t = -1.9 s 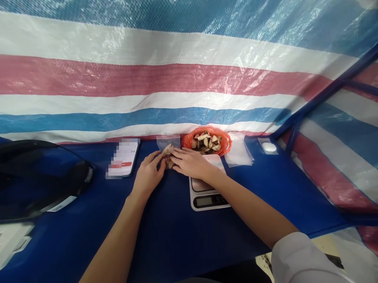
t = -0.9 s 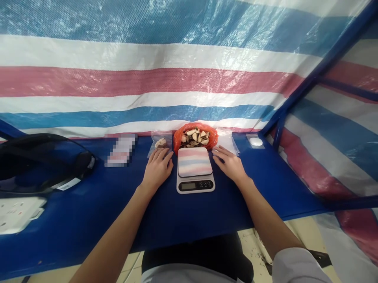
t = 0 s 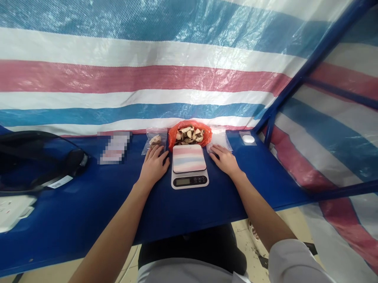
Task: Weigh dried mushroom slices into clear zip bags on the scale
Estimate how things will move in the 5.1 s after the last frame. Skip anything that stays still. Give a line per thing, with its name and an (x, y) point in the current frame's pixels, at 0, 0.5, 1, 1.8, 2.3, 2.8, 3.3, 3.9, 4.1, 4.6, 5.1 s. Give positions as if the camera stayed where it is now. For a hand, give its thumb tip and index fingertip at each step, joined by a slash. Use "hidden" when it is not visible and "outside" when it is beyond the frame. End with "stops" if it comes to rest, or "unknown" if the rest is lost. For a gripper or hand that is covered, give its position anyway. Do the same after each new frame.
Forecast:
clear zip bag: hidden (218, 138) (217, 141) (196, 151) (190, 151) (188, 145) (183, 143) (181, 141) (174, 146) (169, 151) (171, 150)
left hand: (167, 157)/(170, 152) (168, 158)/(171, 153) (167, 157)/(170, 153) (182, 141)/(183, 141) (184, 141)/(189, 146) (178, 135)/(179, 133) (178, 133)/(179, 132) (173, 129)/(172, 136) (172, 131)/(170, 139) (175, 136)/(172, 138) (178, 132)/(174, 144)
right hand: (211, 153)/(209, 148) (211, 147)/(210, 144) (215, 143)/(214, 143) (201, 140)/(199, 140) (196, 137)/(194, 136) (199, 133)/(194, 139) (181, 131)/(180, 131) (185, 127)/(184, 130) (186, 123)/(183, 131) (180, 140)/(178, 139) (178, 138)/(176, 139)

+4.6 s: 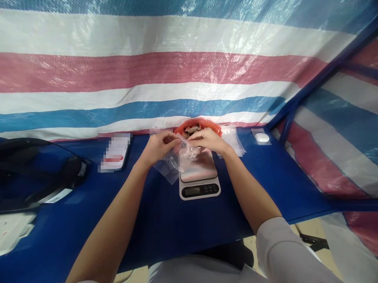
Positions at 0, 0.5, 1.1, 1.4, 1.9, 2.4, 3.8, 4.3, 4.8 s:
clear zip bag: (175, 158) (178, 157) (180, 154) (181, 153) (187, 146) (186, 144) (173, 140) stops
left hand: (181, 141)/(178, 142) (185, 136)/(181, 149) (187, 141)/(183, 149) (178, 144)/(173, 149) (198, 156)/(188, 124) (192, 146)/(189, 129) (184, 137)/(176, 126) (185, 139)/(178, 126) (185, 139)/(179, 127)
right hand: (187, 145)/(185, 143) (186, 143)/(183, 144) (187, 144)/(190, 147) (194, 143)/(197, 147) (192, 139)/(193, 142) (195, 135)/(194, 138) (196, 131)/(193, 129) (193, 131)/(188, 129) (191, 130)/(189, 128)

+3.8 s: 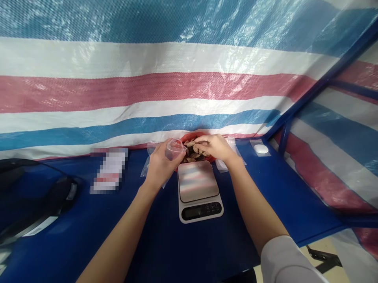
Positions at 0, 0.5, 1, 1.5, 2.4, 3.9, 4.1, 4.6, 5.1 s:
clear zip bag: (173, 156) (174, 156) (175, 156) (175, 157) (180, 161) (174, 158) stops
pinch of dried mushroom slices: hidden hidden hidden (196, 141) (191, 153) hidden hidden hidden hidden
left hand: (184, 152)/(176, 141) (186, 154)/(178, 141) (186, 154)/(179, 142) (187, 156)/(179, 141) (194, 162)/(190, 145) (184, 154)/(177, 140) (184, 154)/(177, 141) (186, 154)/(179, 141) (187, 155)/(181, 142)
right hand: (197, 146)/(193, 143) (193, 144)/(188, 143) (191, 144)/(189, 141) (193, 144)/(190, 140) (186, 157)/(184, 161) (195, 146)/(193, 143) (198, 145)/(198, 141) (206, 148)/(202, 147) (202, 146)/(201, 146)

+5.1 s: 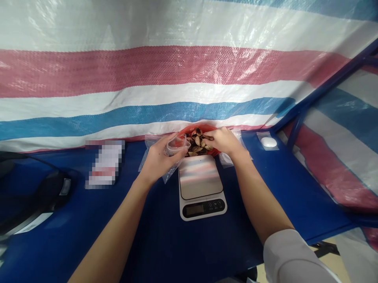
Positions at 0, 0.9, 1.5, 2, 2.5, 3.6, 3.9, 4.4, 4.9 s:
clear zip bag: (174, 154) (181, 158) (182, 158) (173, 154) stops
pinch of dried mushroom slices: (208, 139) (194, 146) (192, 148) hidden hidden hidden hidden hidden hidden
left hand: (188, 150)/(181, 135) (195, 157)/(194, 139) (195, 158)/(189, 134) (187, 147)/(175, 128) (187, 148)/(177, 131) stops
right hand: (204, 139)/(203, 139) (189, 149)/(187, 154) (188, 151)/(186, 155) (204, 141)/(201, 142) (194, 141)/(197, 138) (187, 149)/(191, 142) (194, 142)/(193, 141) (196, 142)/(194, 138) (198, 140)/(197, 144)

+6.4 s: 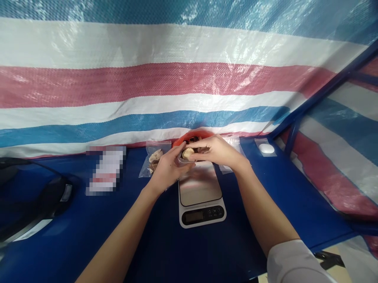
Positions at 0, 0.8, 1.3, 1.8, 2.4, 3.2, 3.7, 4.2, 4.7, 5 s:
clear zip bag: (182, 164) (180, 164) (177, 165) (177, 164) (177, 162) (179, 163) (182, 170) (175, 180) (177, 180) (186, 179)
pinch of dried mushroom slices: (191, 153) (184, 155) (183, 156) (181, 155) hidden hidden hidden hidden hidden hidden
left hand: (195, 165)/(188, 141) (195, 166)/(186, 139) (192, 165)/(188, 146) (191, 162)/(183, 141) (189, 164)/(180, 138) (187, 168)/(178, 139) (193, 175)/(183, 151) (176, 168)/(178, 160) (181, 163)/(180, 161) (182, 171)/(181, 159)
right hand: (190, 155)/(190, 159) (184, 157)/(187, 161) (183, 158)/(184, 160) (187, 154)/(183, 152) (190, 151)/(191, 158) (188, 154)/(186, 155) (194, 159)/(190, 153) (187, 169)/(184, 170) (184, 171)/(182, 170) (201, 172)/(198, 165)

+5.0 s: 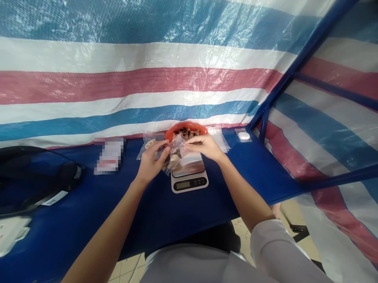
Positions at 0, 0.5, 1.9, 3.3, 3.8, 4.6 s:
clear zip bag: (174, 156) (188, 155) (188, 153) (188, 153) (189, 153) (186, 154)
left hand: (170, 148)/(170, 142) (178, 162)/(177, 150) (165, 166)/(164, 157) (165, 163)/(164, 155) (177, 160)/(179, 151) (179, 149)/(181, 144)
right hand: (184, 148)/(183, 145) (202, 149)/(201, 147) (207, 159)/(204, 150) (208, 158)/(204, 150) (201, 148)/(200, 143) (195, 147)/(193, 144)

